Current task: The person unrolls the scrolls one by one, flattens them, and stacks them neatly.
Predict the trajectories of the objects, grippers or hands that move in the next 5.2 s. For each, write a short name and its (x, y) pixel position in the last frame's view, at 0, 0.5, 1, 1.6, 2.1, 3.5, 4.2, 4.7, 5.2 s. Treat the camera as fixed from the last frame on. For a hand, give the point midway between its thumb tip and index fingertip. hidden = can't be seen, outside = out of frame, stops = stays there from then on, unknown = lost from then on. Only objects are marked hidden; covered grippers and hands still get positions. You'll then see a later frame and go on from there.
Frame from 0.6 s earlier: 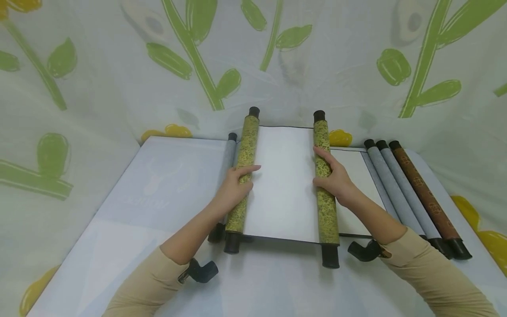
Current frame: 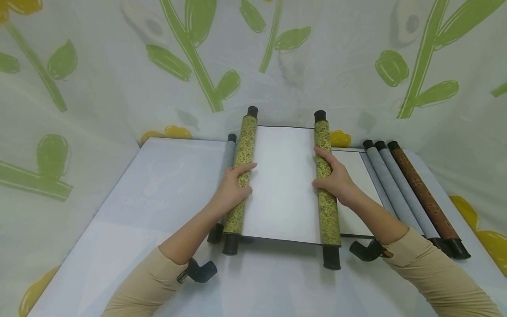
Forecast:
left hand: (250, 177) (247, 178) (245, 178) (242, 177) (234, 175) (229, 176) (224, 176) (223, 177) (215, 175)
right hand: (314, 165) (319, 165) (322, 166) (323, 165) (331, 165) (333, 167) (339, 166) (339, 167) (344, 165)

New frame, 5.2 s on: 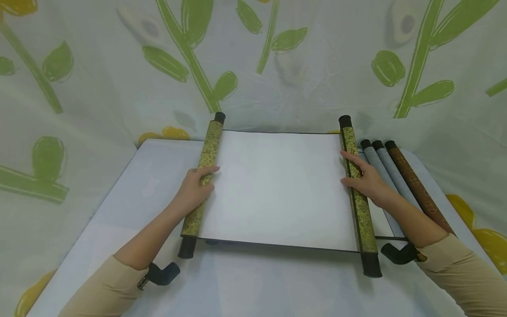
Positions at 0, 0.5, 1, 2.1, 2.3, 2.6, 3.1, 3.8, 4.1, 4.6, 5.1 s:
green-gold patterned scroll: (280, 188) (279, 188) (278, 190) (277, 190) (274, 191) (273, 193) (270, 192) (273, 193) (274, 190) (284, 184) (290, 184)
left hand: (213, 177) (208, 177) (204, 178) (195, 175) (190, 175) (191, 177) (183, 173) (178, 173) (179, 172) (194, 164) (206, 165)
right hand: (341, 165) (342, 165) (347, 164) (350, 165) (353, 165) (350, 166) (356, 165) (360, 166) (361, 164) (363, 159) (363, 160)

